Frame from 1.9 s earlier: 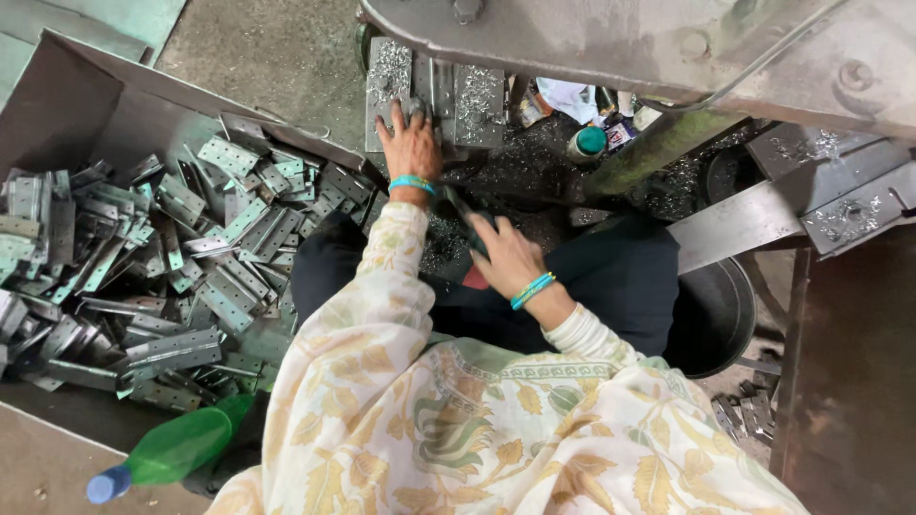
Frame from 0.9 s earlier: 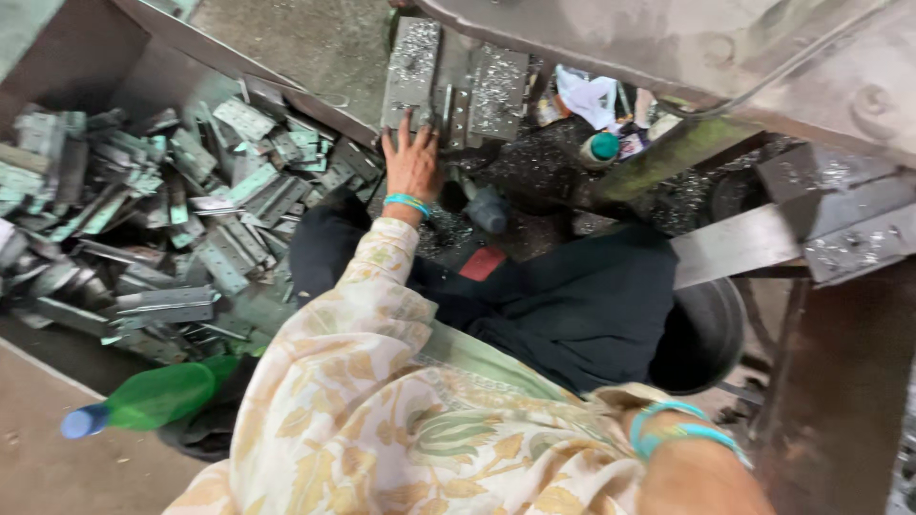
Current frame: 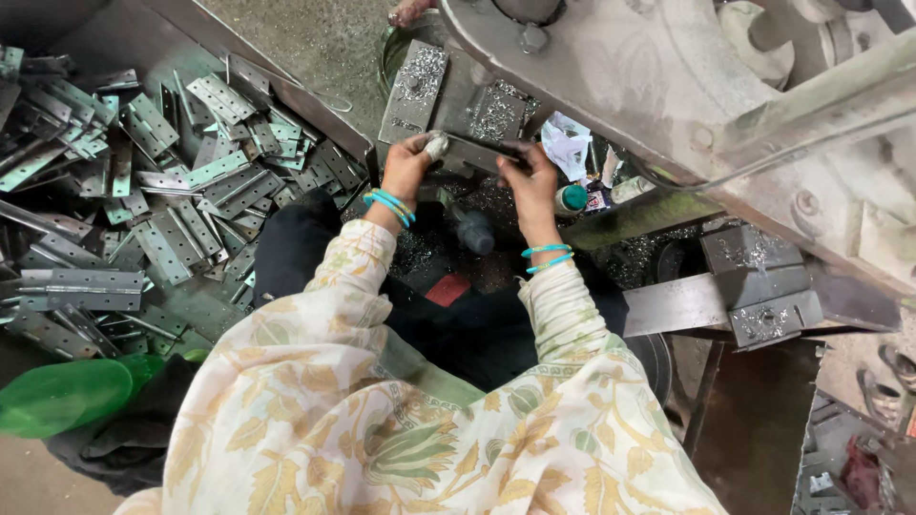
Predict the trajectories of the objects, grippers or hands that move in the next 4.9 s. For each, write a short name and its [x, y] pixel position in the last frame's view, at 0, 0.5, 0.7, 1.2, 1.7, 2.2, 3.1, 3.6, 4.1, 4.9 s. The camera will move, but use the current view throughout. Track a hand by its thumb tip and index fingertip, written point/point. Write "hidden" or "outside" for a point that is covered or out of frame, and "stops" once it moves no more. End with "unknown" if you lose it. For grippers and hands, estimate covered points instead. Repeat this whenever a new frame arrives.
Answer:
bent metal lever with dark knob: [462, 217] [462, 217] [456, 175] [450, 232] [449, 233] [452, 240] [452, 245] [452, 259] [447, 225] [436, 226]
steel hinge: [479, 149] [446, 118] [446, 117] [453, 108] [455, 98] [459, 93] [458, 71] [461, 72] [461, 84] [461, 84]
left hand: [442, 145]/[446, 135] [430, 155]/[430, 134] [429, 150]/[428, 141] [438, 148]/[438, 137] [437, 138]/[440, 121] [442, 125]/[444, 110] [448, 119]/[446, 105] [449, 122]/[447, 114] [357, 167]/[344, 140] [273, 268]/[269, 245]
right hand: [499, 157]/[506, 137] [455, 154]/[448, 138] [477, 162]/[466, 148] [452, 276]/[456, 237] [449, 277]/[457, 238] [456, 288]/[454, 254] [453, 286]/[453, 256] [446, 299]/[439, 272] [459, 277]/[460, 242] [447, 278]/[447, 246]

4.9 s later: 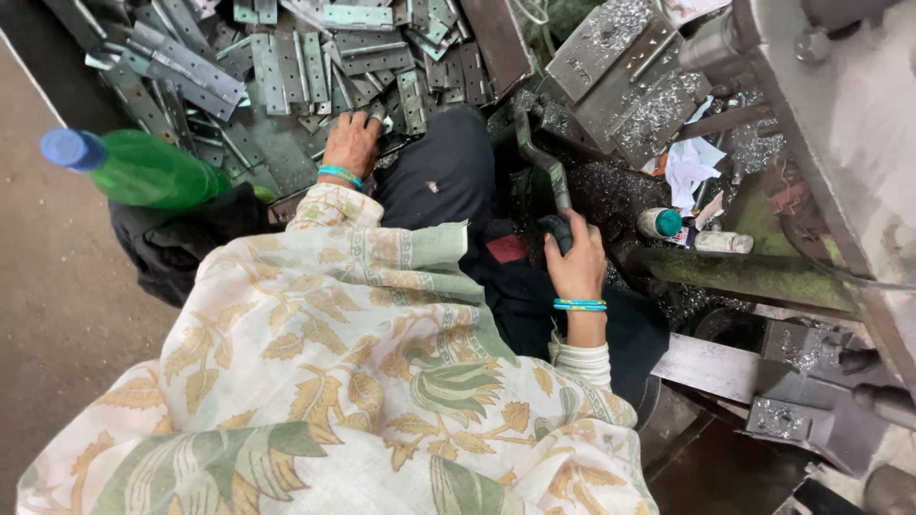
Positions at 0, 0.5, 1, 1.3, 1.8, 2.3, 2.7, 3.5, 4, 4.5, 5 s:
bent metal lever with dark knob: [558, 183] [567, 180] [573, 182] [574, 184] [576, 182] [569, 185] [540, 213] [548, 203] [546, 207] [545, 210] [563, 189]
steel hinge: [651, 53] [651, 53] [651, 53] [651, 53] [657, 40] [661, 32] [661, 33] [661, 22] [664, 30] [667, 34] hidden
steel hinge: hidden hidden [557, 46] [622, 82] [617, 84] [619, 84] [618, 80] [625, 67] [627, 73] [629, 72] [642, 56]
left hand: [368, 146]/[375, 122] [349, 116]/[355, 80] [556, 57]/[565, 29] [589, 137]/[620, 101] [582, 109]/[590, 92] [583, 113]/[587, 98] [586, 108]/[587, 95] [589, 97]/[594, 84] [587, 105]/[598, 89] [592, 100]/[602, 84] [601, 90]/[605, 78]
right hand: [548, 238]/[564, 208] [548, 229]/[565, 200] [553, 226]/[571, 197] [556, 223]/[573, 194] [558, 221]/[574, 195] [551, 226]/[568, 200] [521, 261]/[533, 225] [532, 244]/[548, 216] [524, 243]/[543, 217] [523, 259]/[537, 226] [547, 234]/[564, 205]

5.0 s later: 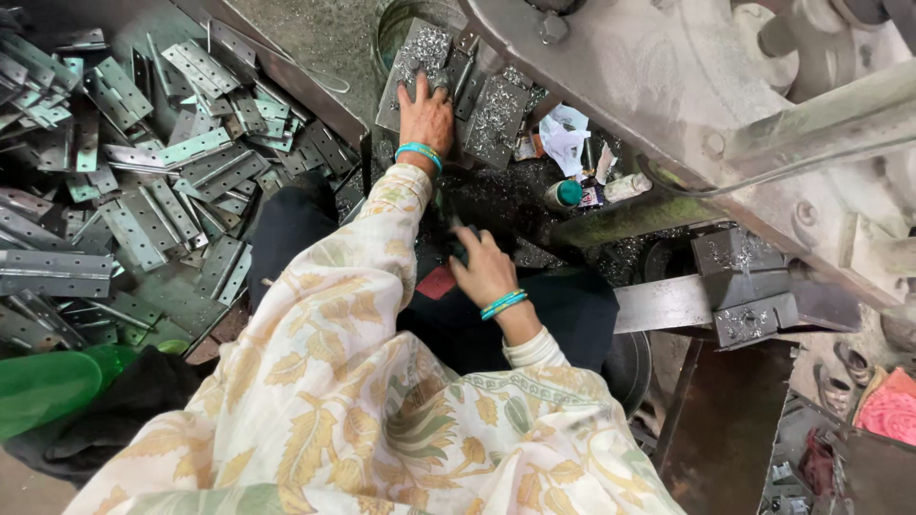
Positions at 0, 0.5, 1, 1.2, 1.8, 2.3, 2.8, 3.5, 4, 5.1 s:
bent metal lever with dark knob: [451, 217] [448, 233] [442, 253] [446, 233] [446, 215] [454, 224] [454, 224] [443, 235] [440, 241] [443, 224]
steel hinge: [465, 74] [459, 80] [463, 74] [465, 82] [450, 132] [469, 151] [446, 116] [446, 99] stops
left hand: [446, 116]/[445, 104] [440, 127]/[443, 104] [443, 119]/[444, 103] [449, 126]/[447, 113] [429, 166]/[434, 145] [434, 147]/[431, 134] [428, 151]/[431, 120] [434, 141]/[433, 127] [433, 138]/[431, 125] [432, 130]/[438, 113]
right hand: [454, 265]/[457, 233] [451, 283]/[451, 249] [444, 308]/[443, 280] [449, 283]/[453, 248] [447, 262]/[453, 224] [487, 167]/[498, 141] [447, 158]/[445, 137] [439, 288]/[444, 242] [442, 290]/[438, 256] [447, 270]/[447, 237]

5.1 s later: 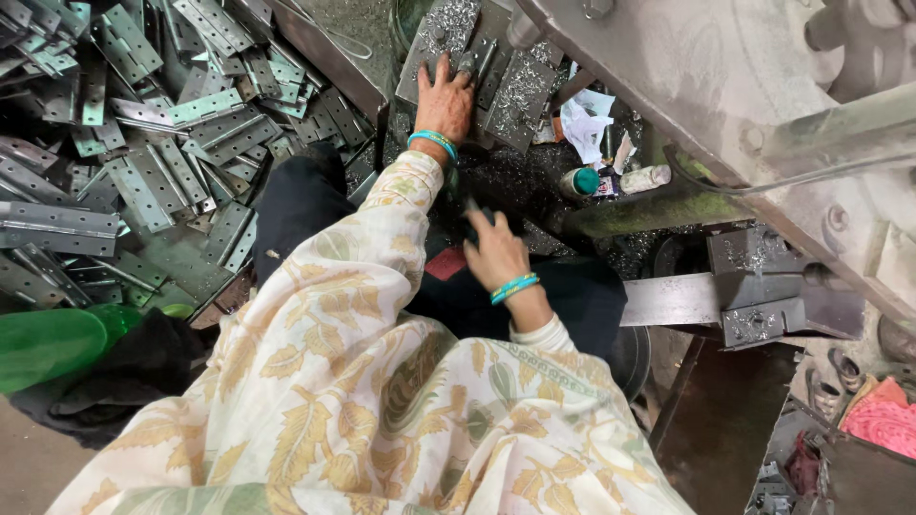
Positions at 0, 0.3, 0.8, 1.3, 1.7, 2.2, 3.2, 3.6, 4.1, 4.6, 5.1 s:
bent metal lever with dark knob: [467, 200] [458, 219] [455, 229] [449, 232] [461, 213] [446, 233] [446, 202] [446, 204] [451, 200] [452, 197] [463, 196]
steel hinge: [487, 64] [486, 57] [485, 56] [483, 55] [488, 47] [473, 41] [485, 48] stops
steel hinge: hidden hidden hidden hidden hidden hidden hidden hidden hidden [369, 53] [471, 95]
left hand: [463, 103]/[470, 86] [463, 94]/[468, 77] [459, 102]/[466, 76] [459, 94]/[460, 83] [460, 98]/[466, 79] [450, 96]/[450, 83] [286, 193]/[269, 166] [296, 186]/[254, 147] [267, 162]/[219, 132] [372, 59]/[360, 6] [459, 144]/[468, 117]
right hand: [467, 247]/[470, 213] [455, 269]/[460, 238] [453, 278]/[448, 247] [448, 283]/[443, 248] [462, 261]/[463, 227] [450, 281]/[449, 250] [457, 252]/[460, 222] [456, 252]/[459, 222] [455, 250]/[457, 220] [454, 248]/[459, 216] [460, 245]/[464, 211]

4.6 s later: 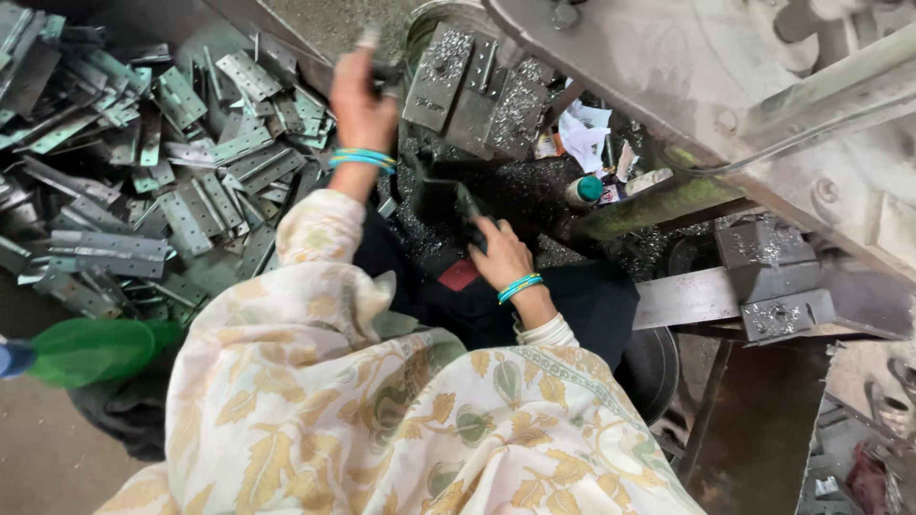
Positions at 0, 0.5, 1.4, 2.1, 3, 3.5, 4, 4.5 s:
bent metal lever with dark knob: [467, 203] [477, 203] [472, 239] [475, 217] [467, 239] [474, 225] [472, 230] [464, 217]
steel hinge: [487, 63] [487, 63] [499, 45] [500, 36] hidden hidden hidden hidden
steel hinge: [384, 79] [480, 109] [484, 100] [490, 83] [491, 70] [488, 67] [490, 73] [474, 88]
left hand: [387, 84]/[373, 39] [471, 155]/[479, 129] [470, 135]/[468, 124] [474, 118]/[472, 109] [473, 115]/[470, 101] [470, 118]/[473, 92] [469, 119]/[471, 100] [458, 163]/[460, 148]
right hand: [471, 250]/[474, 220] [476, 247]/[478, 215] [468, 284]/[468, 253] [471, 265]/[476, 229] [462, 285]/[464, 254] [469, 267]/[471, 240] [465, 277]/[468, 245] [458, 255]/[465, 226]

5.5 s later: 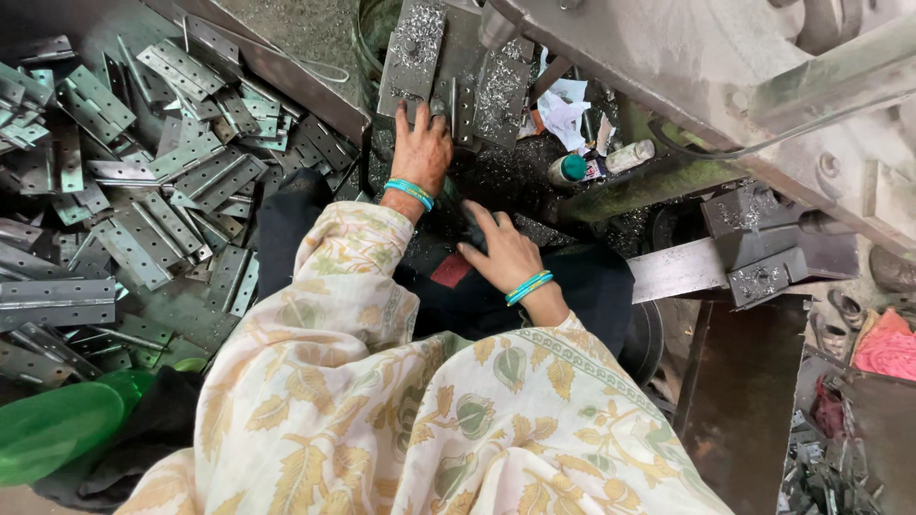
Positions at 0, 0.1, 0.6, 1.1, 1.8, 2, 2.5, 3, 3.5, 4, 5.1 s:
bent metal lever with dark knob: [458, 200] [458, 199] [472, 203] [472, 203] [454, 193] [451, 227] [452, 210] [449, 188] [451, 201] [452, 229] [454, 208]
steel hinge: [455, 109] [450, 115] [497, 120] [454, 96] [456, 87] [456, 80] [456, 64] [454, 63] [456, 58] [459, 63] [453, 52]
left hand: [445, 146]/[442, 131] [449, 141]/[453, 120] [461, 118]/[472, 96] [440, 124]/[441, 104] [442, 118]/[440, 105] [441, 116]/[438, 106] [448, 101]/[446, 94] [441, 104]/[438, 96] [444, 98]/[440, 91] [445, 108]/[443, 98] [443, 111]/[437, 102]
right hand: [465, 249]/[471, 203] [468, 234]/[476, 191] [517, 134]/[531, 111] [457, 137]/[453, 118] [458, 232]/[468, 180] [447, 267]/[458, 216] [451, 259]/[459, 213] [454, 223]/[458, 188] [452, 244]/[456, 217] [448, 269]/[448, 250] [455, 247]/[459, 222]

